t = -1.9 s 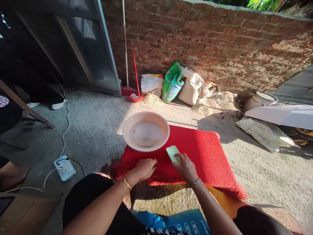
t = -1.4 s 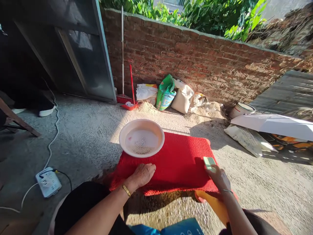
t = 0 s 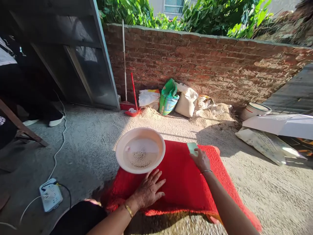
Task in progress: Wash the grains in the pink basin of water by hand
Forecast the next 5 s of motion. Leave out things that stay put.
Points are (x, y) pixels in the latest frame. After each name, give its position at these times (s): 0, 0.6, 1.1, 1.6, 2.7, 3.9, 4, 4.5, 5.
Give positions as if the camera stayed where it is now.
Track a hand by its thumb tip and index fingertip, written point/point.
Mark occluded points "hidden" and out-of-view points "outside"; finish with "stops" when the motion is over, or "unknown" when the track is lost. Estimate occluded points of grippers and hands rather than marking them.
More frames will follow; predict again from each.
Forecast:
pale green scrub brush: (193, 149) (198, 142) (188, 143) hidden (191, 147) (170, 154) (169, 156) (184, 158) (190, 165)
left hand: (163, 193)/(166, 179) (161, 193)/(166, 179) (160, 189)/(165, 178) (161, 189)/(166, 178) (162, 189)/(166, 178) (164, 189)/(164, 180) (162, 186)/(163, 181) (160, 183)/(161, 183) (157, 180)/(159, 180)
right hand: (191, 153)/(195, 149) (197, 147)/(199, 145) (188, 149)/(189, 145) unknown

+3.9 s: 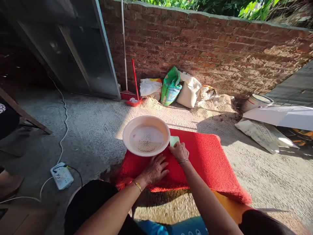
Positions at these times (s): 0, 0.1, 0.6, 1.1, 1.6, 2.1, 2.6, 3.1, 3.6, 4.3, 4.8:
pale green scrub brush: (174, 142) (173, 143) (187, 145) (193, 152) (204, 154) (198, 162) (158, 164) (163, 157) (170, 156) (187, 159) (177, 166)
left hand: (168, 171)/(169, 164) (167, 169)/(167, 165) (165, 167)/(165, 166) (162, 164)/(164, 164) (163, 164)/(164, 163) (157, 163)/(161, 162) (136, 149)/(141, 148) (130, 142)/(135, 142) (130, 142)/(135, 143) (136, 143)/(140, 144) (144, 144)/(147, 145)
right hand: (170, 147)/(174, 147) (168, 147)/(173, 148) (182, 149)/(186, 151) (188, 157)/(192, 158) (202, 161)/(205, 159) (196, 170)/(200, 168) (158, 174)/(160, 167) (162, 154)/(165, 157) (172, 154)/(173, 154) (188, 157)/(189, 157) (177, 163)/(178, 164)

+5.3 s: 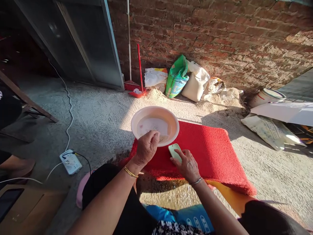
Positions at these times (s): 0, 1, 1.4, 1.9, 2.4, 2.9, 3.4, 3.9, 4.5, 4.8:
pale green scrub brush: (176, 153) (221, 166) (230, 171) (209, 183) (228, 186) (209, 156) (241, 161) (182, 142) (250, 157) (229, 144)
left hand: (158, 134)/(160, 136) (179, 166)/(178, 162) (168, 170)/(177, 158) (167, 167)/(176, 157) (168, 167)/(176, 157) (168, 168)/(176, 158) (167, 168)/(177, 158) (171, 171)/(177, 159) stops
right hand: (173, 158)/(175, 150) (217, 169)/(218, 164) (227, 178)/(228, 172) (212, 189)/(215, 175) (234, 194)/(234, 184) (207, 164)/(210, 151) (239, 166)/(241, 161) (182, 148)/(183, 143) (243, 159)/(249, 159) (224, 148)/(227, 147)

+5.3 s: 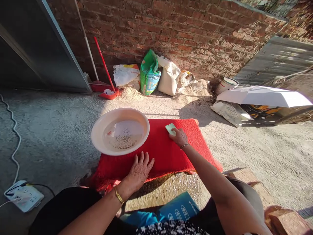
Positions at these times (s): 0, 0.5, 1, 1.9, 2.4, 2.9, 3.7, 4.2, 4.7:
pale green scrub brush: (171, 129) (216, 137) (155, 121) (155, 125) (154, 127) (153, 130) (152, 134) (154, 141) (150, 153)
left hand: (148, 172)/(153, 159) (148, 170)/(153, 159) (150, 172)/(154, 160) (148, 172)/(153, 159) (147, 172)/(153, 159) (148, 171)/(153, 160) (144, 176)/(149, 170) (142, 175)/(146, 172) (142, 181)/(140, 184)
right hand: (170, 135)/(172, 130) (212, 139)/(215, 141) (155, 126)/(156, 122) unknown

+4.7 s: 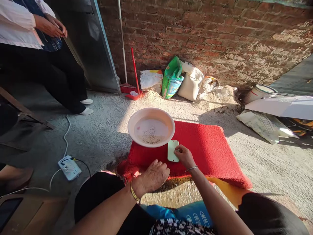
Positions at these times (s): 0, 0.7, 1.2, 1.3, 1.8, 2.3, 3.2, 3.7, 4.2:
pale green scrub brush: (173, 151) (193, 155) (195, 162) (215, 164) (196, 159) (196, 158) (148, 162) (216, 172) (146, 158)
left hand: (167, 174)/(164, 176) (174, 196)/(170, 194) (176, 198)/(172, 198) (175, 197)/(171, 197) (176, 197)/(173, 194) (171, 198)/(170, 193) (170, 205)/(170, 200) (165, 198)/(165, 196) (164, 199)/(164, 199)
right hand: (174, 152)/(175, 152) (193, 156)/(193, 156) (197, 164)/(197, 163) (217, 166)/(217, 165) (200, 159)/(197, 158) (192, 159)/(196, 158) (148, 172)/(150, 164) (213, 178)/(215, 171) (148, 168)/(148, 161)

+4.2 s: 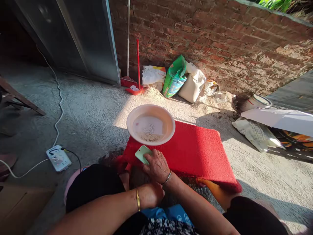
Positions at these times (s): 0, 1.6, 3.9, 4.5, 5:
pale green scrub brush: (144, 155) (223, 175) hidden (175, 120) (230, 138)
left hand: (157, 197)/(158, 197) (172, 169)/(178, 160) (168, 170)/(180, 161) (159, 168)/(173, 164) (162, 167)/(174, 164)
right hand: (145, 165)/(145, 158) (221, 181)/(224, 175) unknown

